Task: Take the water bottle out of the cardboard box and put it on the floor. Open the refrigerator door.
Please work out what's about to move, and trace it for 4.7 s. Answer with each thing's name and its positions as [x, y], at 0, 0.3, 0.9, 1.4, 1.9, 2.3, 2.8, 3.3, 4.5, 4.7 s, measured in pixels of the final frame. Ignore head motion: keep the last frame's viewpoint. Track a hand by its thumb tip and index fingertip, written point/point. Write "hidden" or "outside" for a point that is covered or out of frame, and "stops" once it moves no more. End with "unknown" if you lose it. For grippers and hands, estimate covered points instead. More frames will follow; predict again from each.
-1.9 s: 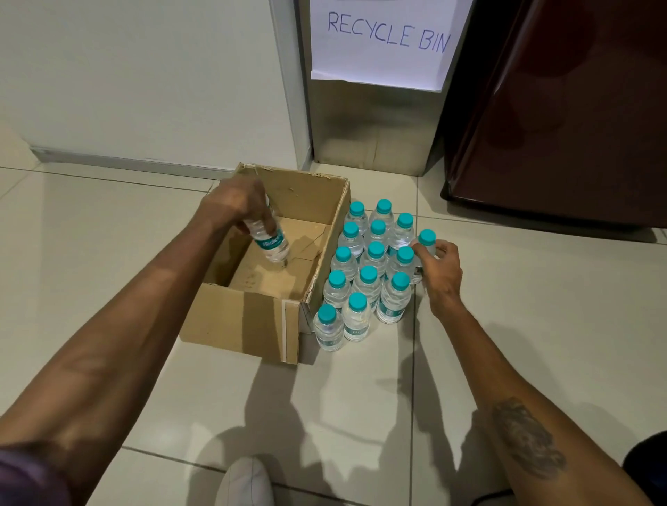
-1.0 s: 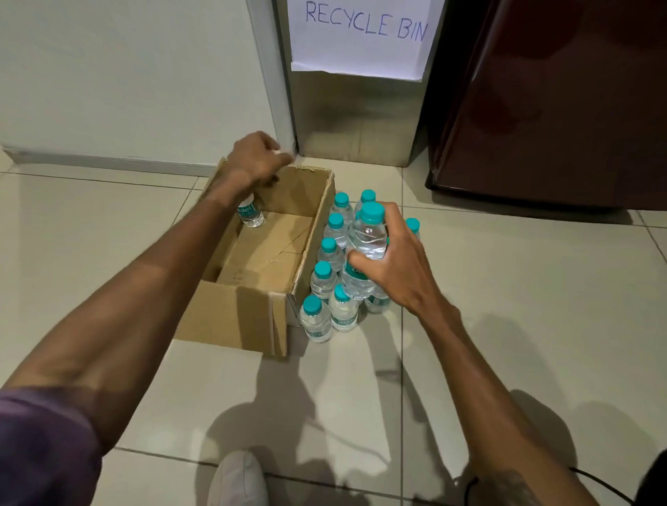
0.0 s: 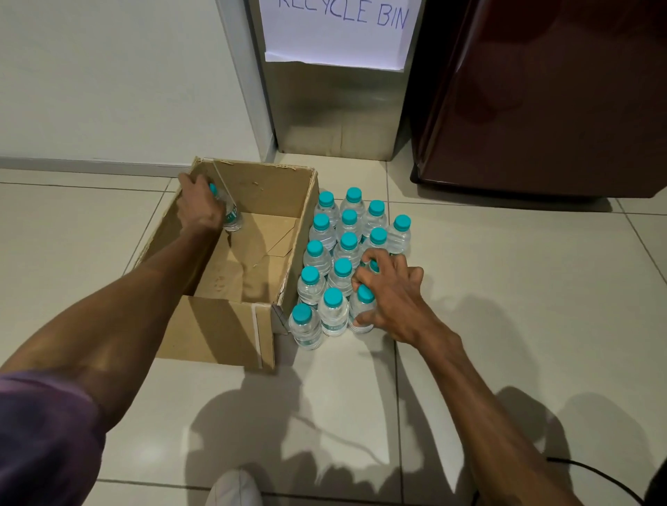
small water bottle with teal cap: [226, 209] [227, 212] [337, 155] [347, 275] [343, 339] [337, 348] [338, 341] stops
left hand: [223, 201]/[209, 185] [223, 201]/[211, 189] [340, 111]/[347, 78] [311, 192]/[307, 185] [310, 206]/[307, 202] [311, 205]/[308, 204] [310, 204]/[305, 185] [317, 204]/[314, 181] unknown
right hand: [353, 323]/[357, 287] [347, 320]/[353, 287] [322, 169]/[350, 131] [339, 290]/[327, 224] [342, 350]/[326, 322] [336, 358]/[320, 331] [316, 328]/[318, 301] [324, 245]/[331, 224] unknown

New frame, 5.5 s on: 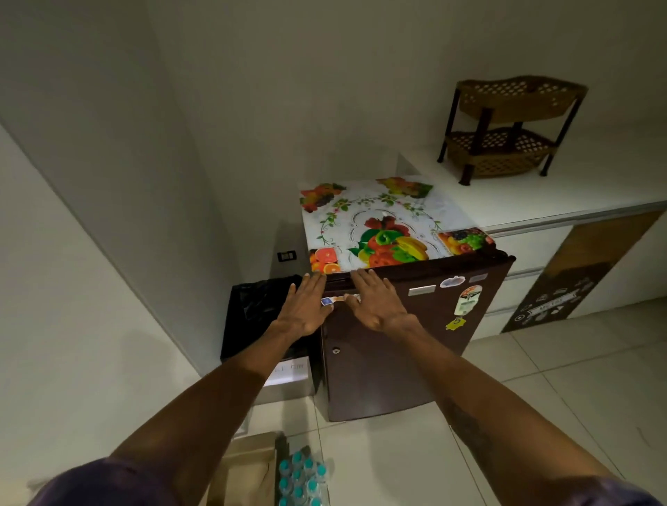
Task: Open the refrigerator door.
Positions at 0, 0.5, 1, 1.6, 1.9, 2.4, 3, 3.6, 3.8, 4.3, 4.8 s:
maroon refrigerator door: [401, 344] [398, 334] [404, 336] [414, 351] [427, 375] [465, 394] [516, 406] [521, 396] [523, 396] [496, 328] [496, 328]
left hand: [332, 303]/[322, 271] [331, 287]/[328, 270] [333, 288]/[327, 272] [344, 302]/[342, 312] [397, 349]/[399, 350] [489, 424]/[488, 413] [466, 415]/[466, 405] [438, 388]/[439, 361] [432, 385]/[431, 357] [450, 367]/[447, 338] [422, 345]/[418, 311]
right hand: [347, 294]/[354, 270] [341, 295]/[345, 283] [340, 292]/[344, 283] [363, 310]/[366, 313] [410, 326]/[414, 314] [483, 362]/[499, 338] [566, 383]/[577, 349] [586, 387]/[602, 348] [589, 387]/[601, 347] [583, 379]/[578, 338] [503, 345]/[505, 312]

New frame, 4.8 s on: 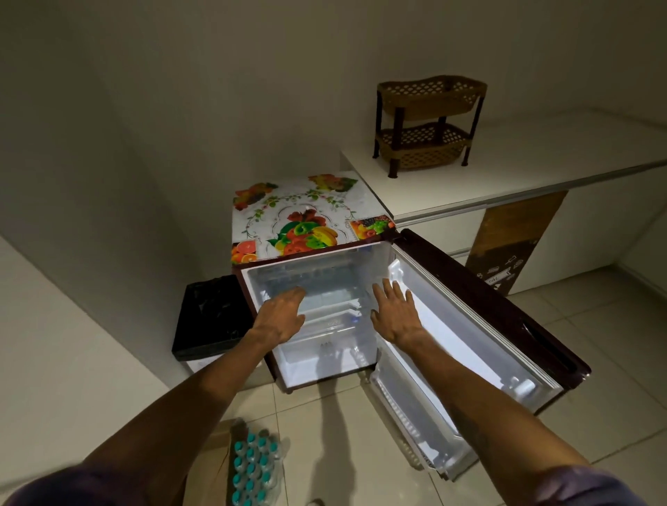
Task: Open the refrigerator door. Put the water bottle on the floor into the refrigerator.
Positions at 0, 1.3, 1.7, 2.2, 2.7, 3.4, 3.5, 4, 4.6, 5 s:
left hand: [302, 313]/[302, 286] [299, 291]/[294, 270] [297, 306]/[287, 288] [301, 320]/[289, 308] [294, 320]/[292, 310] [294, 317]/[294, 307] stops
right hand: [369, 309]/[375, 282] [310, 285]/[307, 266] [315, 303]/[317, 288] [317, 313]/[320, 300] [318, 314]/[319, 306] [316, 310]/[320, 308] [317, 305]/[322, 308] [328, 281]/[332, 273] [293, 273]/[293, 265] [274, 263]/[275, 269]

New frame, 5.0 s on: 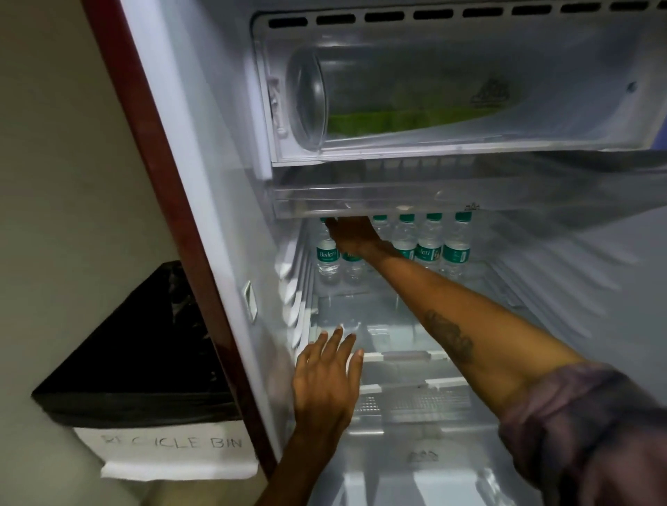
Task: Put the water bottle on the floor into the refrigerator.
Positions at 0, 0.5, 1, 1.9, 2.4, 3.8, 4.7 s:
small water bottle with teal cap: [327, 250] [327, 254] [326, 307] [319, 310] stops
small water bottle with teal cap: [352, 257] [352, 257] [352, 257] [352, 257] [352, 248] [353, 307] [353, 307]
small water bottle with teal cap: [380, 230] [380, 230] [380, 230] [380, 230] [380, 230] [380, 230] [379, 252]
left hand: [356, 354]/[350, 338] [350, 365]/[344, 359] [357, 416]/[345, 371] [357, 392]/[345, 363] [351, 395]/[344, 362] [346, 382]/[343, 361] [348, 379]/[343, 357]
right hand: [328, 219]/[329, 234] [321, 229]/[328, 235] [327, 276]/[324, 260] [355, 239]/[367, 213] [343, 239]/[353, 217] [359, 285]/[368, 241] [373, 228]/[379, 217]

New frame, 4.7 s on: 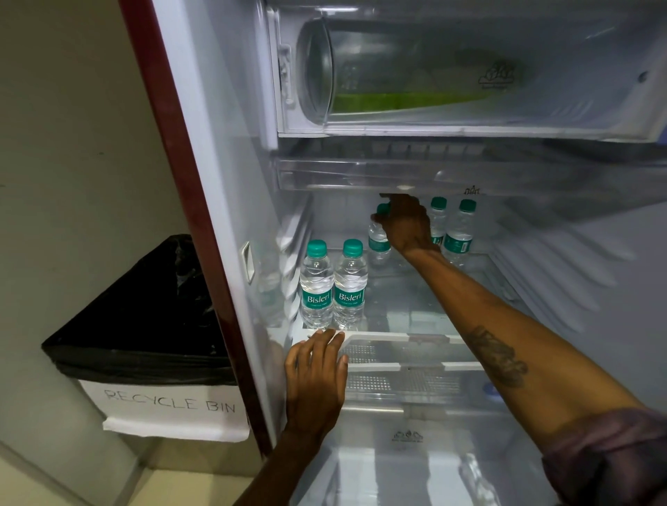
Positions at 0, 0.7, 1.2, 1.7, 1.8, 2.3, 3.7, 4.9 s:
small water bottle with teal cap: [380, 236] [395, 287] [383, 290] stops
small water bottle with teal cap: [415, 227] [415, 227] [415, 227] [415, 227] [415, 227] [414, 230] [427, 298] [416, 290]
right hand: [376, 211]/[383, 202] [385, 236]/[407, 236] [370, 243]/[396, 238] [415, 208]/[425, 232] [430, 216]/[431, 214] [404, 207]/[412, 206] [413, 249]/[435, 247] [430, 218]/[450, 200]

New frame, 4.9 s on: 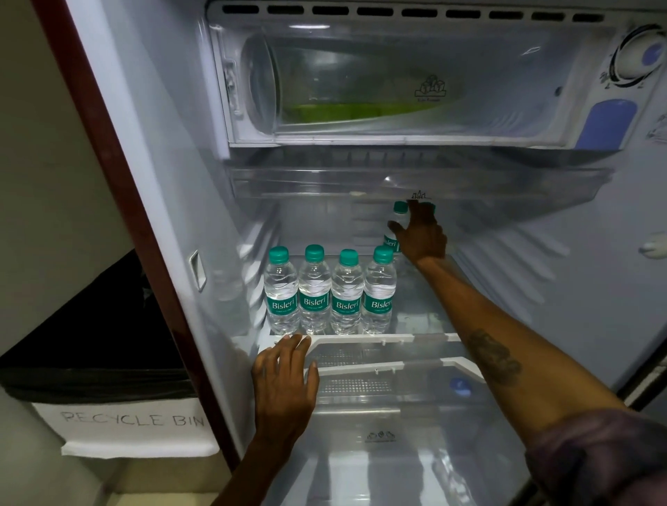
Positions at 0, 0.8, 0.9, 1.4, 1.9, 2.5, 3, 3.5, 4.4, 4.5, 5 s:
small water bottle with teal cap: [396, 232] [405, 255] [409, 268] [420, 287] [426, 291] [414, 294] stops
small water bottle with teal cap: [429, 214] [429, 214] [429, 214] [429, 214] [429, 214] [429, 214] [429, 214] [426, 231] [462, 287] [461, 295] [462, 306]
left hand: [309, 364]/[302, 340] [311, 359]/[305, 341] [313, 360]/[306, 341] [354, 225]/[329, 173] [342, 109]/[310, 60] [343, 114]/[310, 64] stops
right hand: [391, 222]/[411, 204] [391, 243]/[407, 220] [395, 249]/[411, 223] [404, 270]/[418, 240] [413, 276]/[424, 243] [407, 286]/[412, 243] [430, 222]/[456, 202] [420, 218]/[432, 205] [442, 249]/[452, 253] [440, 253]/[449, 254] [438, 259]/[449, 257]

